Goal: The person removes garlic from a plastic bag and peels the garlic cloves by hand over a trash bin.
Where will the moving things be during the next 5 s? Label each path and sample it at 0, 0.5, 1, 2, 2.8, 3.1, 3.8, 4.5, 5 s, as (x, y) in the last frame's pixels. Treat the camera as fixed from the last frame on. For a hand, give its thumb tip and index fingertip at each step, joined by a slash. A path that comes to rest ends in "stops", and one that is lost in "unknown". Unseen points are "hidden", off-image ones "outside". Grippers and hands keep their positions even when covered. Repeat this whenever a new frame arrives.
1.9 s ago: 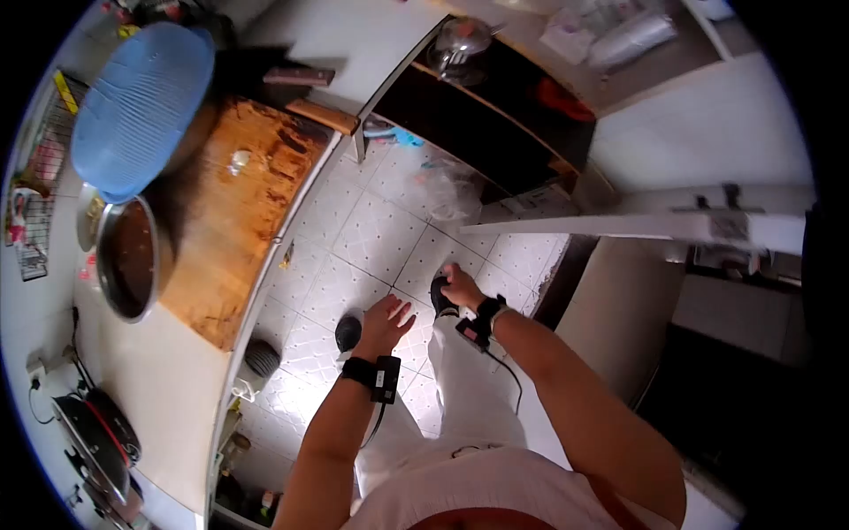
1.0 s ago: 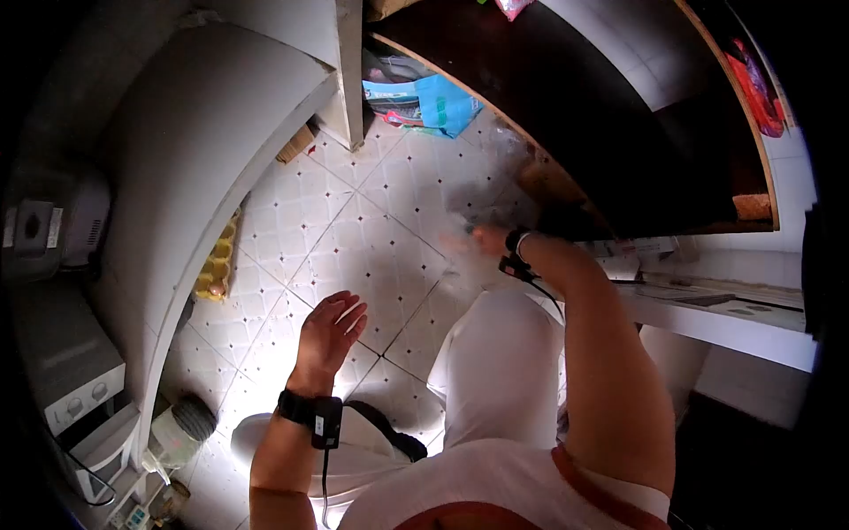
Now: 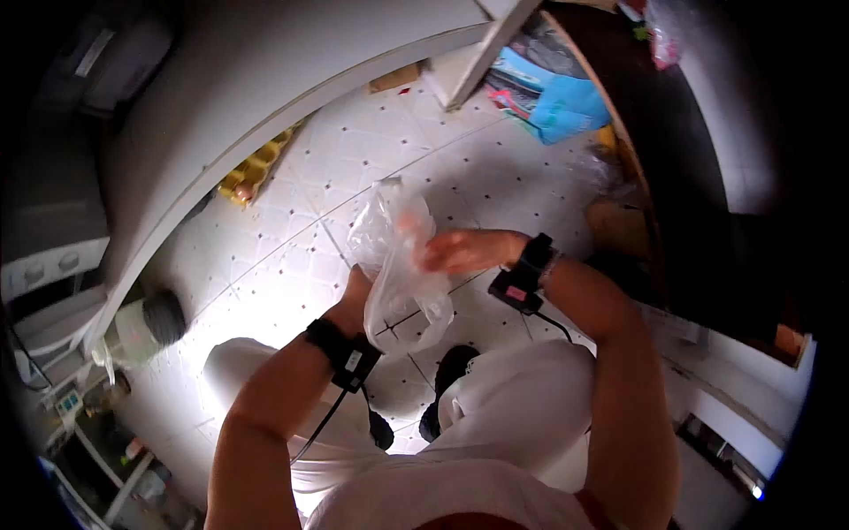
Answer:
white plastic bag with orange print: (398, 262) (409, 265) (397, 276) (312, 234) (158, 508) (201, 511) (261, 492) (270, 501) (266, 499)
clear bag with a brown lump of ginger: (593, 170) (593, 170) (593, 177) (419, 222) (415, 213) (392, 251) (339, 312) (264, 322) (203, 475)
left hand: (394, 265)/(405, 254) (376, 255)/(391, 248) (346, 280)/(358, 274) (289, 246)/(307, 223) (178, 471)/(172, 462) (226, 485)/(228, 480) (270, 476)/(268, 469) (279, 485)/(275, 478) (280, 487)/(276, 481)
right hand: (430, 271)/(418, 271) (530, 201)/(538, 185) (555, 187)/(560, 184) (452, 233)/(457, 213) (413, 224)/(400, 188) (410, 237)/(384, 226) (287, 305)/(266, 294) (266, 294)/(256, 290) (193, 463)/(193, 462)

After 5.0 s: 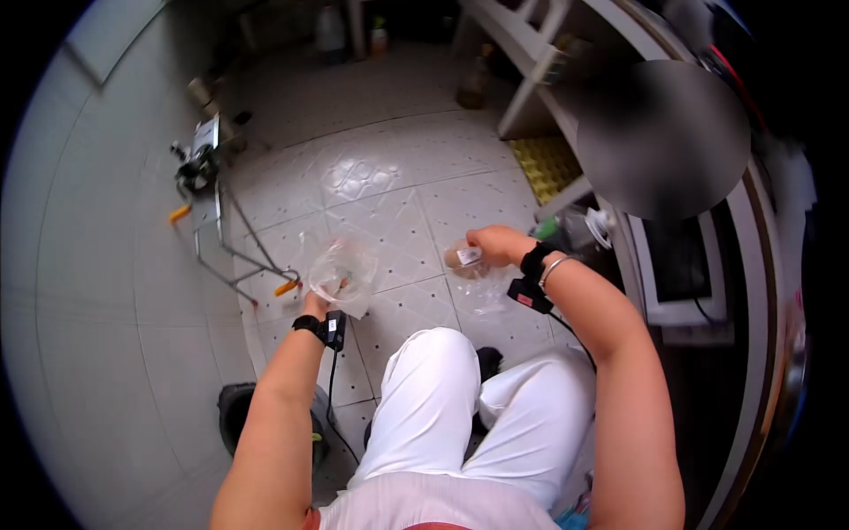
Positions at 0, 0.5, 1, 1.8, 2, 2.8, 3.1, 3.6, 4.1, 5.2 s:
white plastic bag with orange print: (338, 269) (336, 289) (316, 302) (339, 343) (344, 337) (340, 338) (340, 343) (336, 342) (325, 313) (325, 313)
clear bag with a brown lump of ginger: (471, 268) (384, 276) (392, 263) stops
garlic bulb with dry roots: hidden hidden hidden (321, 343) (321, 343) (340, 325) (340, 312) (337, 308) (304, 299) (268, 333)
left hand: (329, 277)/(336, 272) (300, 294)/(304, 297) (297, 396)/(298, 383) (355, 400)/(330, 383) (351, 405)/(318, 393) (356, 403)/(322, 392) (359, 402)/(330, 390) (346, 394)/(316, 386) (292, 366)/(260, 360) (268, 354)/(265, 337)
right hand: (484, 259)/(474, 249) (395, 270)/(387, 270) (355, 290)/(350, 288) (352, 333)/(348, 332) (375, 298)/(374, 293) (342, 308)/(338, 306) (340, 327)/(337, 324) (328, 323)/(325, 320) (310, 301)/(310, 292) (268, 330)/(271, 324)

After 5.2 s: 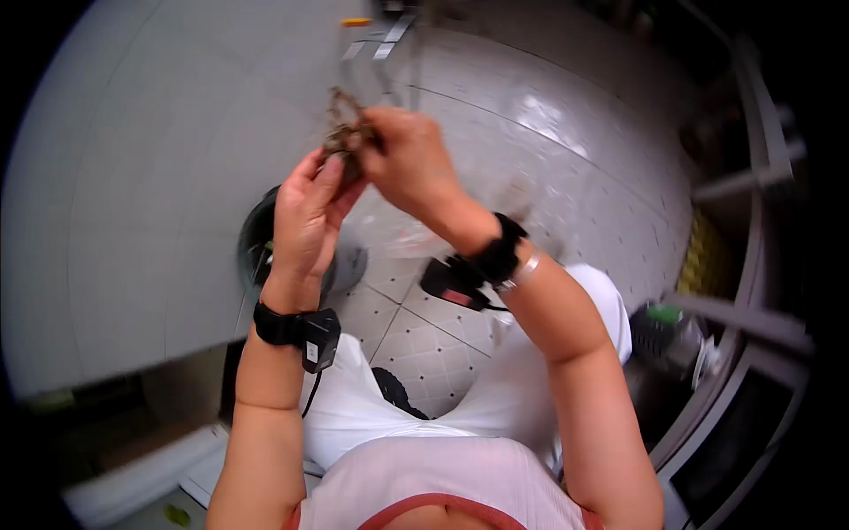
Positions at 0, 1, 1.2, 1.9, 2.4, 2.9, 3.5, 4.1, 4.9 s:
white plastic bag with orange print: (418, 212) (418, 212) (418, 212) (452, 81) (452, 114) stops
garlic bulb with dry roots: (345, 143) (240, 271) (236, 269) (232, 269) (233, 267) (230, 261) (233, 271) (259, 271) (255, 276)
left hand: (328, 165)/(342, 151) (250, 260)/(253, 252) (248, 259)/(253, 253) (245, 261)/(249, 254) (245, 260)/(249, 252) (254, 253)/(254, 242) (270, 259)/(242, 253) (273, 263)/(282, 257) (262, 259)/(272, 263)
right hand: (349, 144)/(358, 141) (302, 268)/(295, 256) (320, 236)/(300, 211) (441, 21)/(439, 19) (397, 130)/(382, 115) (258, 257)/(272, 247) (259, 254)/(267, 249) (281, 260)/(283, 258) (274, 248)/(274, 254)

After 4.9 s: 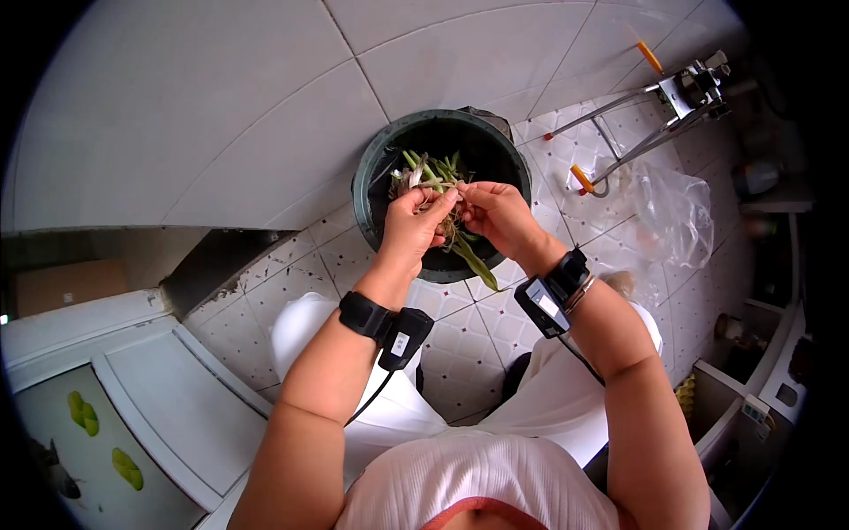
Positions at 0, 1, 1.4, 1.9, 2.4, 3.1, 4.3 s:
garlic bulb with dry roots: (446, 212) (442, 219) (451, 218) (461, 227) (444, 232) (460, 243) (447, 235)
single garlic clove: hidden hidden hidden hidden (501, 212) (479, 213) (488, 210)
left hand: (451, 190)/(452, 201) (457, 199)/(455, 207) (458, 199)/(463, 207) (466, 198)/(476, 210) (449, 204)/(453, 217) (473, 220)/(477, 228) (454, 216)/(461, 224)
right hand: (464, 184)/(458, 190) (497, 206)/(496, 191) (512, 208)/(511, 202) (482, 231)/(476, 214) (506, 204)/(505, 204) (489, 205)/(487, 204) (501, 206)/(487, 198)

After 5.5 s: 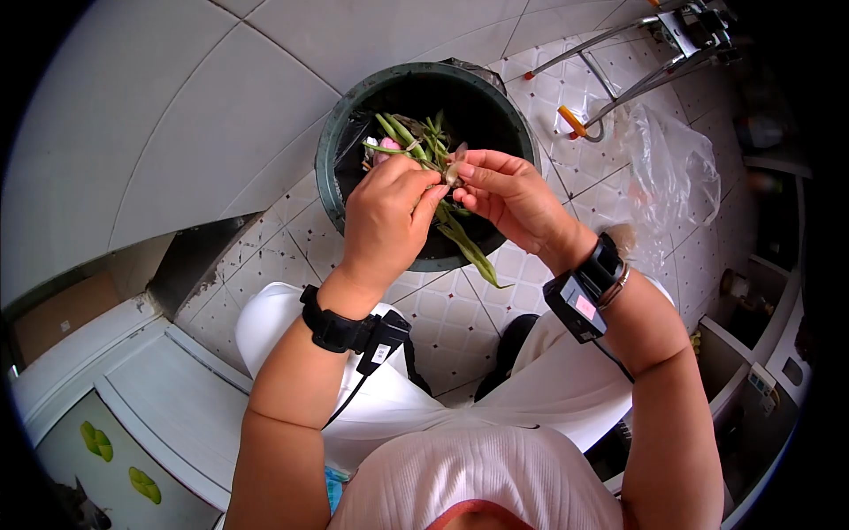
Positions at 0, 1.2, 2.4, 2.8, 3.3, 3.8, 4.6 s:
single garlic clove: (451, 175) (456, 173) (444, 173) (443, 181) (447, 172) (439, 188) (446, 167)
left hand: (438, 189)/(433, 178) (443, 185)/(440, 192) (425, 179)/(437, 183) (426, 183)/(433, 187) (433, 181)/(444, 186) (428, 190)/(439, 194) (436, 191)/(439, 196)
right hand: (467, 165)/(455, 161) (469, 170)/(453, 155) (454, 176)/(445, 163) (449, 186)/(445, 175) (461, 167)/(453, 161) (449, 192)/(441, 181) (459, 164)/(453, 162)

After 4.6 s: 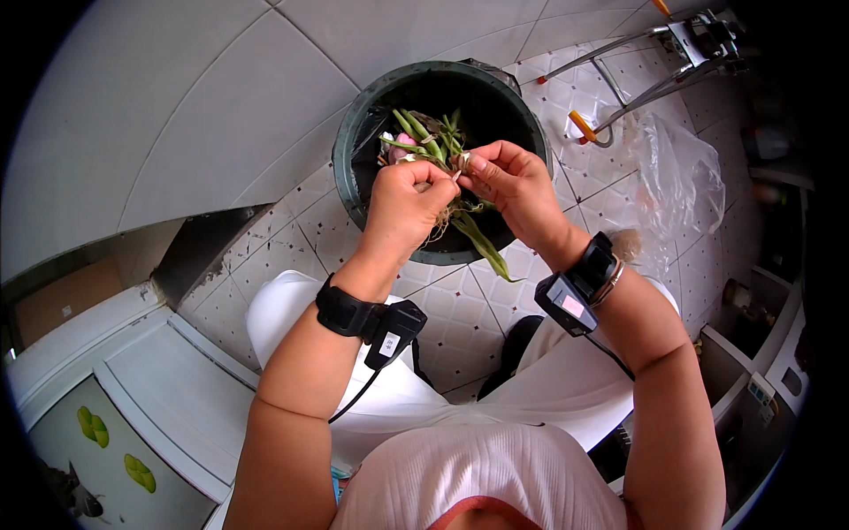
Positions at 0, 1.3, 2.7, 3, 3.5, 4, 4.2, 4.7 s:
single garlic clove: (463, 163) (466, 159) (465, 172) (464, 179) (462, 180) (473, 163) (473, 162) (469, 180)
right hand: (476, 160)/(470, 158) (480, 153)/(473, 150) (476, 170)/(469, 163) (473, 174)/(467, 169) (471, 179)/(468, 170) (485, 157)/(477, 154) (488, 156)/(477, 151) (476, 169)/(467, 171)

